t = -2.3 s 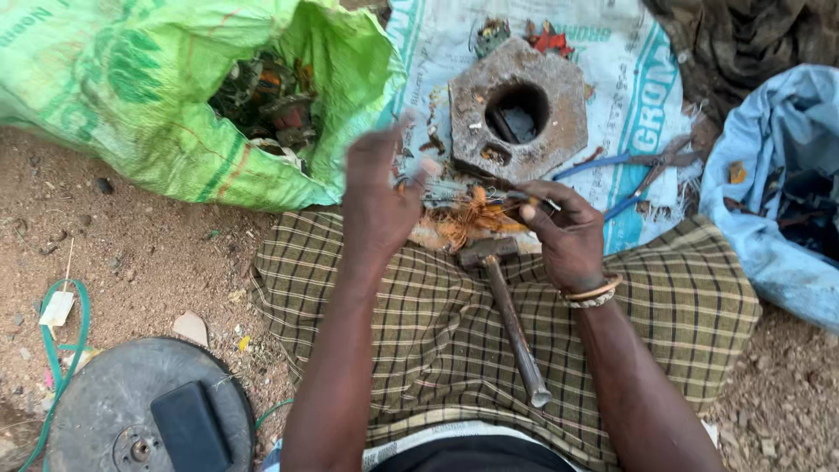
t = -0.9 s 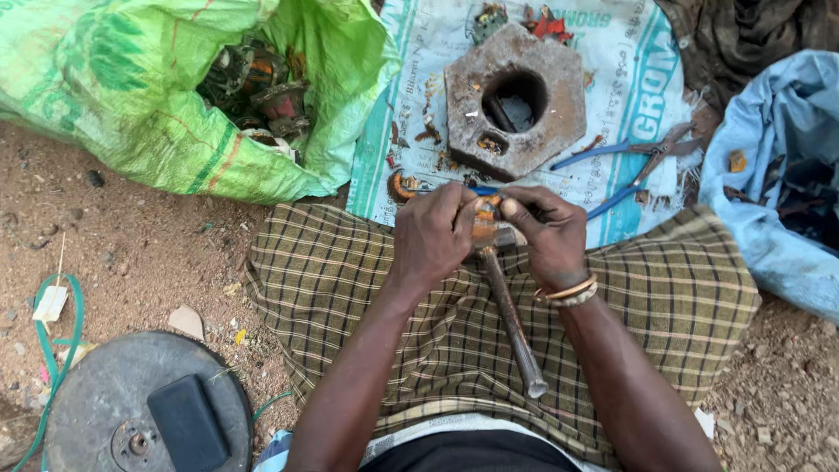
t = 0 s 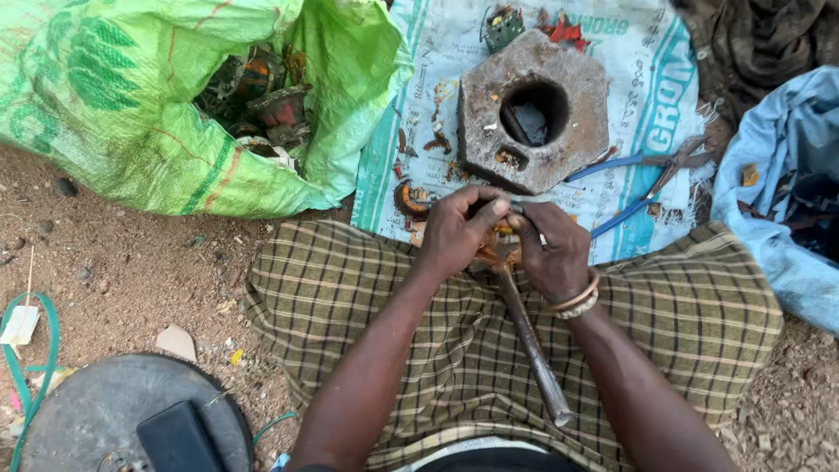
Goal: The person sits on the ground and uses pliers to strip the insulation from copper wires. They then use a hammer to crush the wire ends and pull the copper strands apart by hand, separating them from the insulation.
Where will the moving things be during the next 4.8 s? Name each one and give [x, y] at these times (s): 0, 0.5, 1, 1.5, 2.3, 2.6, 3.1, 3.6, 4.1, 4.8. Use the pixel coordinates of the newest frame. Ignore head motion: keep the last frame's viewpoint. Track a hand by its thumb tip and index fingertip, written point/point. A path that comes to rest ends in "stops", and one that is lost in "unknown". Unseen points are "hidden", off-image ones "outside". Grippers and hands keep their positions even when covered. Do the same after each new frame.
metal-handled hammer: [523, 325] [523, 331] [537, 326] [537, 210] [586, 167] [556, 203] [541, 184] [550, 196] [591, 161] [528, 194]
small copper wire coil: [509, 214] [485, 157] [492, 154] [486, 147] [495, 146] [495, 146] [497, 147] [498, 148] [500, 150] [482, 140]
left hand: [505, 204]/[505, 198] [476, 161]/[475, 146] [471, 157]/[466, 141] [469, 156]/[446, 124] [469, 156]/[443, 120] [474, 156]/[445, 117] [476, 157]/[447, 115] [472, 155]/[443, 113] [466, 152]/[440, 115] [464, 155]/[437, 120]
right hand: [517, 217]/[519, 206] [506, 288]/[534, 294] [525, 311]/[524, 280] [530, 221]/[551, 180] [580, 199]/[592, 170] [542, 209]/[561, 174] [525, 187]/[537, 154] [534, 212]/[560, 169] [572, 183]/[605, 131] [519, 210]/[535, 173]

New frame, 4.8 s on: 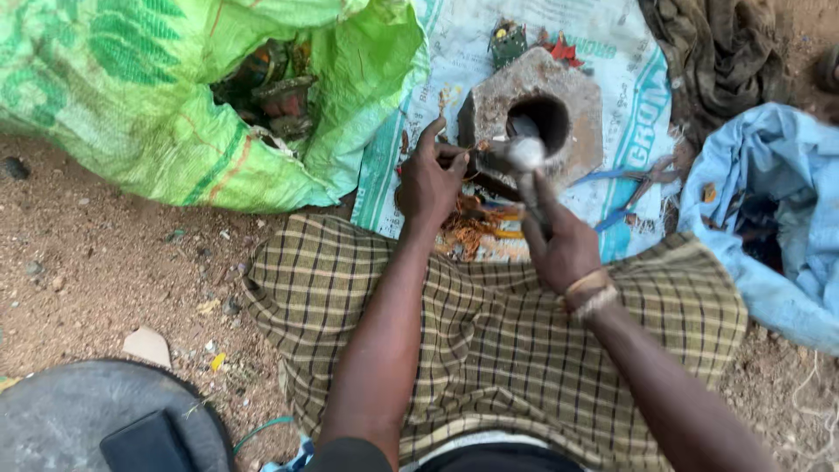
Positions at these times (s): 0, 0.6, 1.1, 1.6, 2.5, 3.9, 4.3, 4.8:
metal-handled hammer: [532, 199] [508, 320] [499, 331] stops
small copper wire coil: [481, 147] [468, 146] [451, 138] [456, 135] [514, 198] [538, 237] [535, 237] [529, 234]
left hand: [463, 161]/[438, 124] [480, 146]/[463, 141] [450, 142]/[444, 137] [445, 134]/[451, 138] [509, 188]/[505, 180] [536, 243]/[540, 227] [537, 232]/[539, 216] [521, 233]/[523, 226]
right hand: [528, 213]/[545, 179] [514, 316]/[513, 309] [580, 82]/[583, 73] [718, 122]/[726, 108] [507, 179]/[484, 178] [629, 191]/[531, 189] [616, 191]/[521, 188] [616, 192]/[520, 184]

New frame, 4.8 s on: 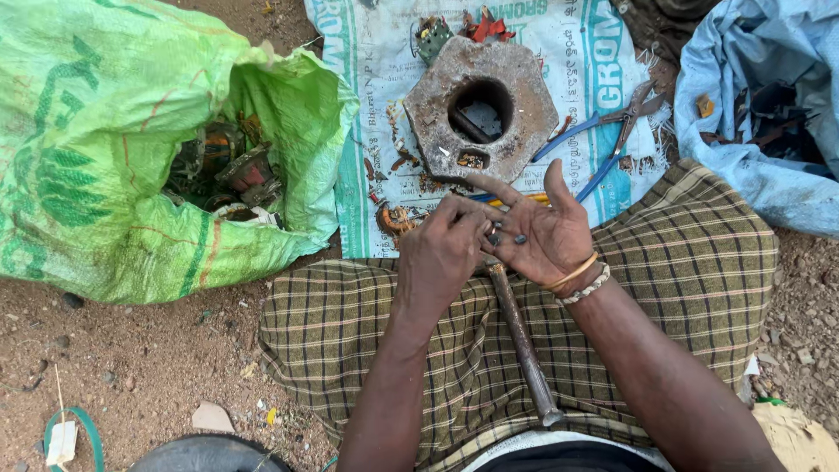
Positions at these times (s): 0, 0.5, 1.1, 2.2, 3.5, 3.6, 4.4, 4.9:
small copper wire coil: [490, 229] hidden hidden [428, 175] [453, 200] stops
left hand: [482, 231]/[481, 223] [448, 205]/[447, 205] [503, 239]/[493, 223] [416, 192]/[402, 170] [439, 213]/[438, 197] [437, 209]/[438, 197] [435, 204]/[436, 200] [449, 212]/[445, 200]
right hand: [564, 160]/[467, 183] [622, 187]/[623, 200] [513, 213]/[496, 214] [485, 220]/[485, 196] [460, 213]/[466, 185] [458, 214]/[464, 186] [467, 212]/[462, 193] [464, 207]/[464, 199]

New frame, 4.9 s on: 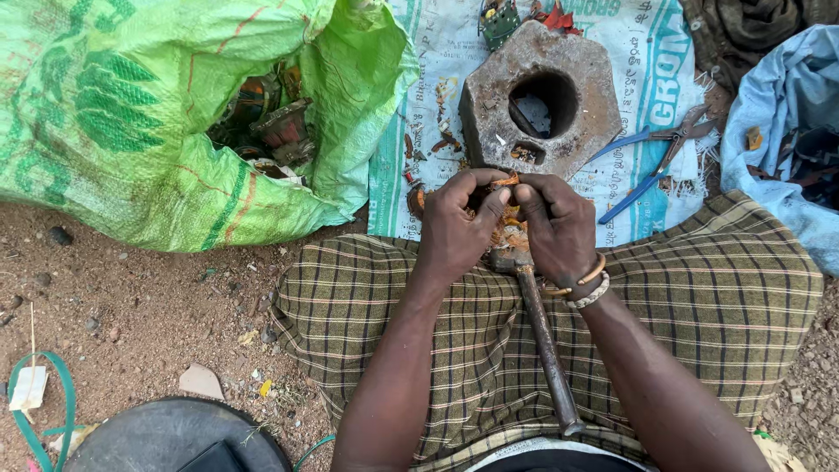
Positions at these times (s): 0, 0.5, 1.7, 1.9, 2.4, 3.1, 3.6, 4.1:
small copper wire coil: [506, 181] [500, 182] [512, 191] [520, 200] [522, 202] [496, 171] [467, 148] hidden
tangled bundle of copper strands: [510, 231] [510, 231] [510, 231] [510, 231] [510, 231] [510, 231] [549, 220] [513, 178]
left hand: [508, 192]/[502, 179] [496, 189]/[501, 169] [511, 194]/[517, 192] [522, 212]/[520, 199] [518, 214]/[520, 209] [485, 177]/[489, 170] [456, 167]/[458, 139] [470, 158]/[477, 156]
right hand: [518, 190]/[517, 183] [553, 233]/[546, 230] [535, 208]/[516, 192] [541, 210]/[524, 191] [525, 205]/[523, 194] [789, 175]/[813, 138] [555, 221]/[541, 189] [543, 166]/[515, 145]

